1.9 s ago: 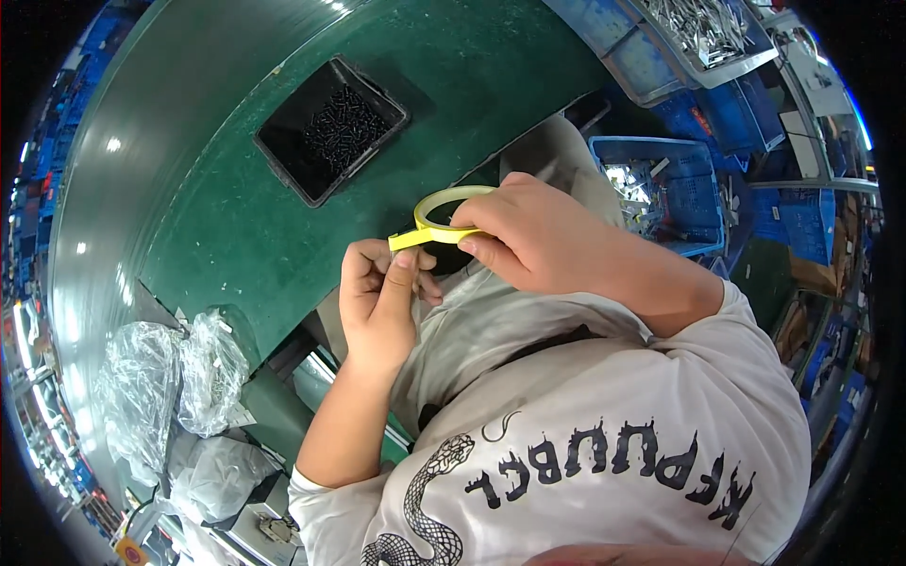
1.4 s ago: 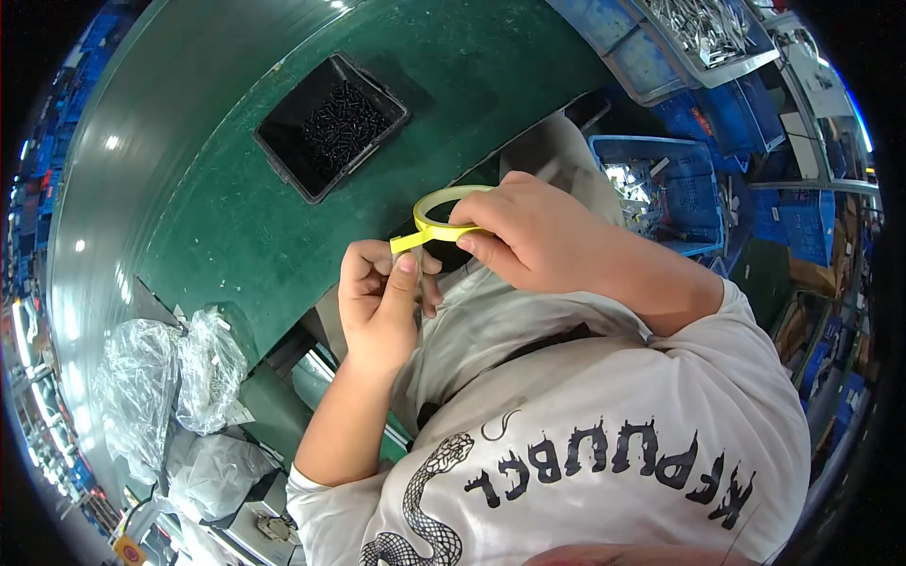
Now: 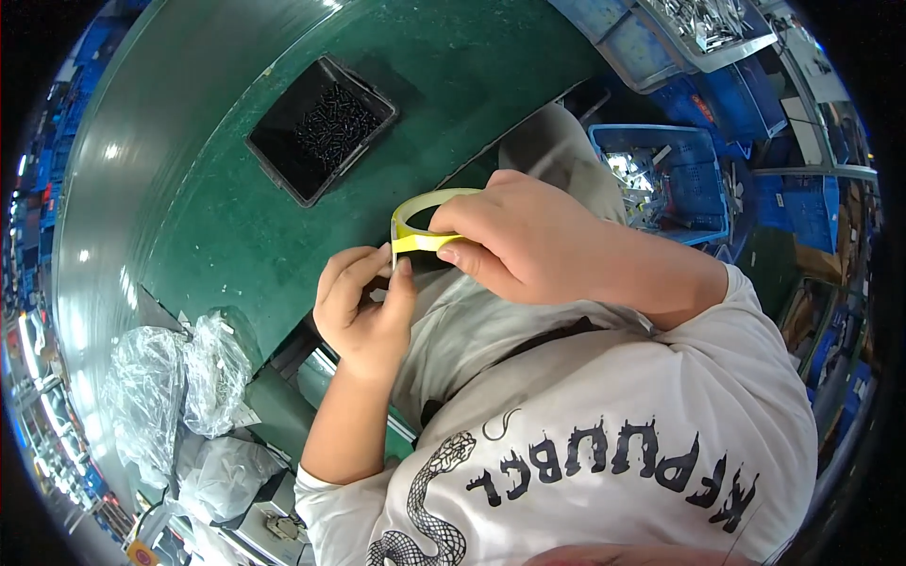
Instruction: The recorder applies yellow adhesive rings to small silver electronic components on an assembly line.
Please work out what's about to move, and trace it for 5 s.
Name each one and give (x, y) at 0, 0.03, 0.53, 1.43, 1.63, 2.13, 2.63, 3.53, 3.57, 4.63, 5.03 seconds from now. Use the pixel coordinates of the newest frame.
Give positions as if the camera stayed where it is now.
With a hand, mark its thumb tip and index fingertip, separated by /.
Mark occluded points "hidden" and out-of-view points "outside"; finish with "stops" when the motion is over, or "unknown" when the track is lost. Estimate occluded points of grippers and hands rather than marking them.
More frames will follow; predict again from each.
yellow tape roll: (440, 219) (441, 219) (450, 206) (431, 216) (441, 200) (454, 155) (403, 63) (393, 68) (394, 68) (443, 97) (446, 96)
silver metal strip: (394, 258) (394, 257) (405, 280) (409, 304) (414, 297) (437, 282) (335, 143) (348, 140) (349, 139) (428, 233) (558, 245)
left hand: (404, 264)/(388, 255) (405, 265)/(388, 255) (404, 274)/(404, 271) (389, 280)/(390, 260) (379, 264)/(384, 243) (402, 188)/(402, 198) (321, 82)/(328, 88) (323, 83)/(331, 91) (326, 83)/(332, 91) (382, 156)/(409, 177) (567, 304)/(555, 231)
right hand: (452, 257)/(443, 234) (452, 257)/(444, 233) (452, 246)/(448, 216) (447, 249)/(429, 217) (458, 241)/(428, 225) (463, 186)/(446, 177) (363, 61)/(352, 63) (350, 67)/(346, 66) (350, 67)/(347, 67) (471, 179)/(437, 157) (548, 262)/(527, 247)

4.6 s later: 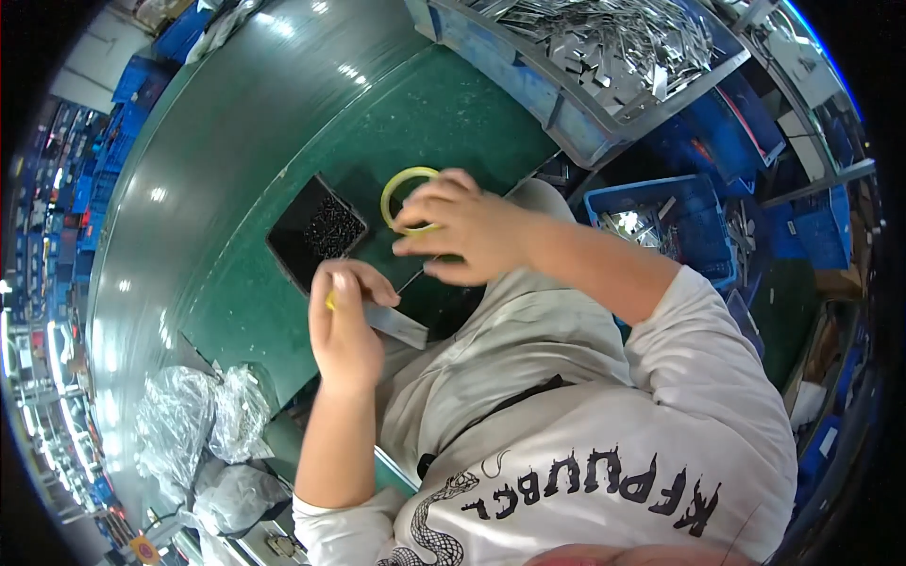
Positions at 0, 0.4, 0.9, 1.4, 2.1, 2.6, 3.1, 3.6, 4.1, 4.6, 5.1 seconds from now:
silver metal strip: (385, 321) (516, 321) hidden hidden hidden hidden hidden hidden hidden hidden hidden
silver metal strip: hidden hidden hidden hidden hidden hidden hidden outside (414, 352) (414, 330) (413, 333)
left hand: (349, 268)/(373, 280) (517, 373)/(500, 313) (422, 347)/(403, 312) (410, 342)/(398, 337) (411, 339)/(398, 334) (412, 337)/(400, 331) (415, 333)/(403, 329) (424, 333)/(414, 331) (444, 355)/(425, 324) (419, 333)/(422, 341) (414, 330)/(425, 334)
right hand: (440, 270)/(408, 255) (514, 335)/(496, 323) (687, 174)/(689, 152) (599, 42)/(599, 38) (592, 54)/(594, 50) (597, 56)/(601, 51) (591, 51)/(595, 51) outside (423, 340)/(427, 331) (420, 304)/(418, 298) (432, 238)/(434, 212)

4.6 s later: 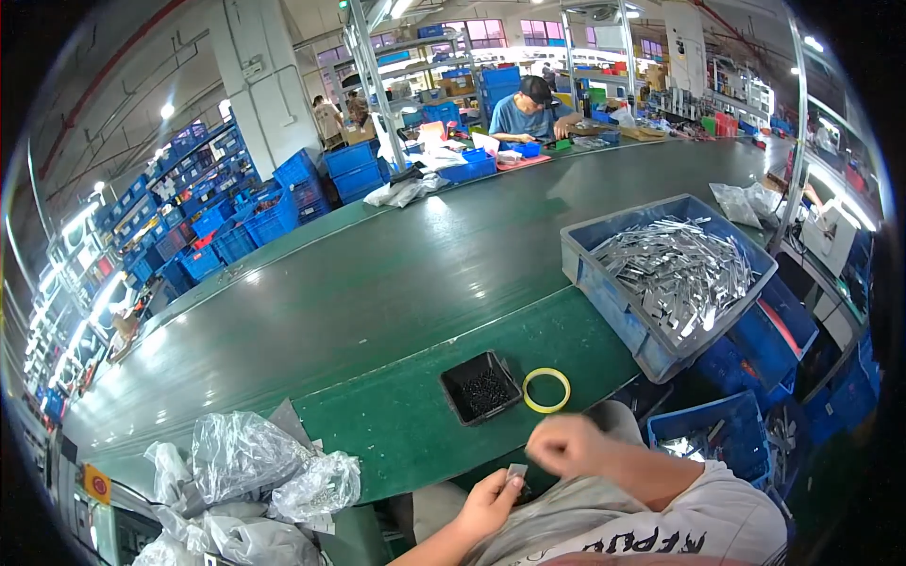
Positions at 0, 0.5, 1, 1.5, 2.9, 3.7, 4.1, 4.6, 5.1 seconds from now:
yellow tape roll: (546, 391) (546, 392) (580, 388) (539, 463) stops
silver metal strip: (515, 480) (513, 482) (495, 482) (509, 488) (513, 493) (508, 494) stops
left hand: (519, 482)/(517, 490) (516, 479)/(521, 486) (500, 468)/(506, 472) (515, 482)/(518, 486) (526, 492)/(515, 496) (522, 487)/(505, 503) (521, 486)/(515, 494) stops
right hand: (539, 452)/(538, 449) (544, 421)/(550, 404) (581, 405)/(586, 403) (547, 489)/(556, 484) (541, 492)/(551, 486) stops

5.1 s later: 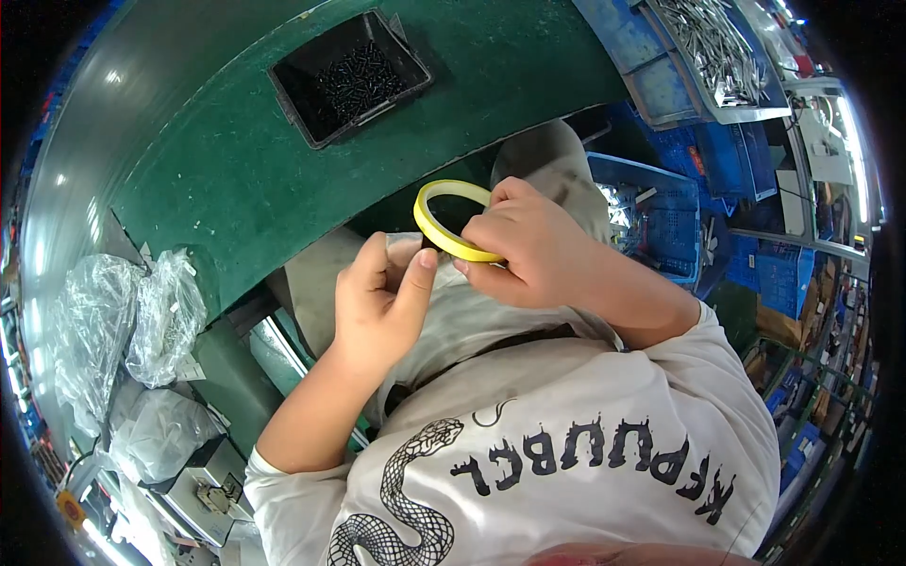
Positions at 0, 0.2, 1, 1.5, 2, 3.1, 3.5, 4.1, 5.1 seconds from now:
yellow tape roll: (460, 221) (447, 235) (410, 234) (418, 236) (420, 241) (402, 238) (358, 231) (357, 222) (348, 226)
silver metal strip: (402, 265) (392, 280) (396, 288) (399, 289) (405, 294) (394, 290) (378, 284) (379, 289) (347, 285)
left hand: (434, 256)/(422, 263) (397, 232)/(403, 241) (424, 249)/(403, 276) (428, 253)/(405, 281) (433, 260)/(405, 290) (413, 249)/(394, 275) (367, 243)/(361, 237) (352, 239)/(349, 218) (390, 257)/(378, 229)
right hand: (466, 270)/(489, 262) (460, 291)/(478, 275) (445, 283)/(428, 271) (451, 281)/(448, 285) (460, 283)/(450, 288) (457, 275)/(442, 264) (422, 252)/(425, 242) (416, 221)/(416, 215) (413, 231)/(431, 225)

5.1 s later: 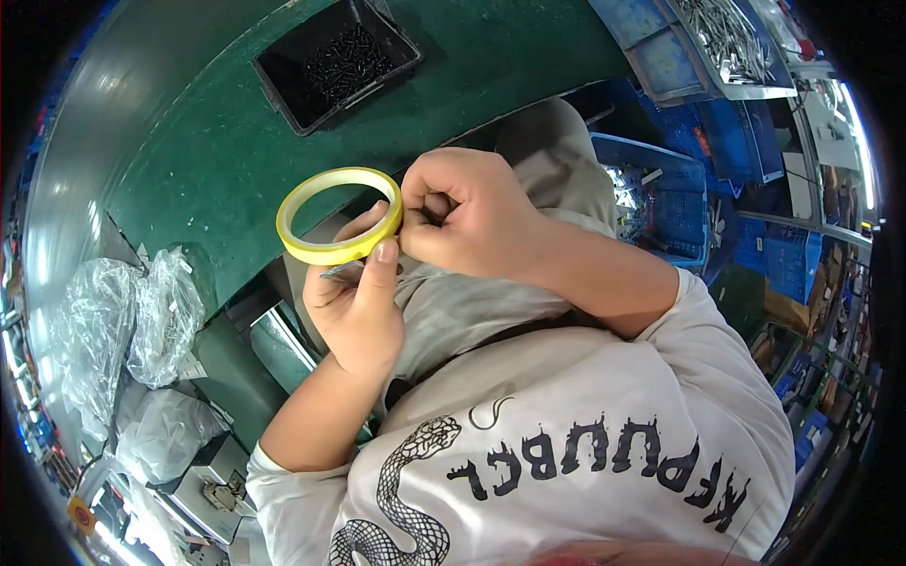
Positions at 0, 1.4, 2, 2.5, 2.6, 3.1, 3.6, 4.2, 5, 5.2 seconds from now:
yellow tape roll: (340, 215) (357, 215) (382, 220) (406, 210) (418, 227) (455, 248) (442, 226) (485, 221) stops
silver metal strip: (341, 276) (329, 254) (387, 280) (414, 287) (417, 287) (383, 261) (384, 272) (406, 268) (422, 259) (422, 259)
left hand: (385, 245)/(371, 216) (359, 230)/(360, 212) (417, 259)/(392, 245) (422, 274)/(421, 241) (424, 273)/(424, 248) (429, 249)/(427, 245) (430, 253)/(430, 248) (430, 234)/(426, 220) (432, 241)/(447, 246) (432, 241)/(445, 244)
right hand: (408, 217)/(426, 210) (418, 236)/(426, 233) (429, 238)/(431, 238) (430, 242)/(426, 244) (432, 247)/(426, 250) (446, 250)/(436, 213) (449, 251)/(433, 231) (460, 228)/(453, 222) (458, 234)/(458, 229) (457, 234)/(459, 229)

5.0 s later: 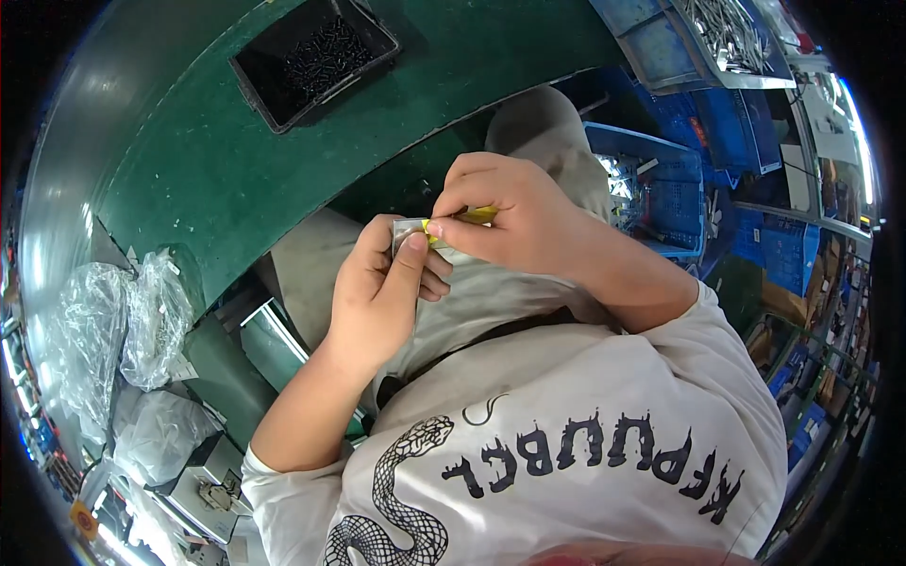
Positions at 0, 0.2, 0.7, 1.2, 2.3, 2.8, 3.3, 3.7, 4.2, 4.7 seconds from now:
yellow tape roll: (474, 218) (474, 218) (466, 216) (460, 215) (455, 217) (449, 214) (453, 200) (450, 203) (448, 205) hidden
silver metal strip: (406, 255) (406, 255) (402, 254) (403, 252) (387, 227) (385, 227) (383, 227) (383, 239) stops
left hand: (416, 236)/(431, 241) (415, 237)/(429, 239) (421, 242)/(419, 242) (436, 255)/(412, 242) (400, 228)/(378, 220) (397, 227)/(381, 210) (396, 222)/(389, 212) (386, 220)/(384, 209) (407, 231)/(383, 213) (397, 226)/(379, 197)
right hand: (442, 228)/(442, 223) (441, 228)/(443, 223) (435, 228)/(441, 222) (426, 236)/(442, 220) (458, 236)/(430, 208) (452, 235)/(428, 214) (456, 230)/(423, 215) (460, 228)/(418, 209) (454, 230)/(416, 210) (452, 233)/(411, 214)

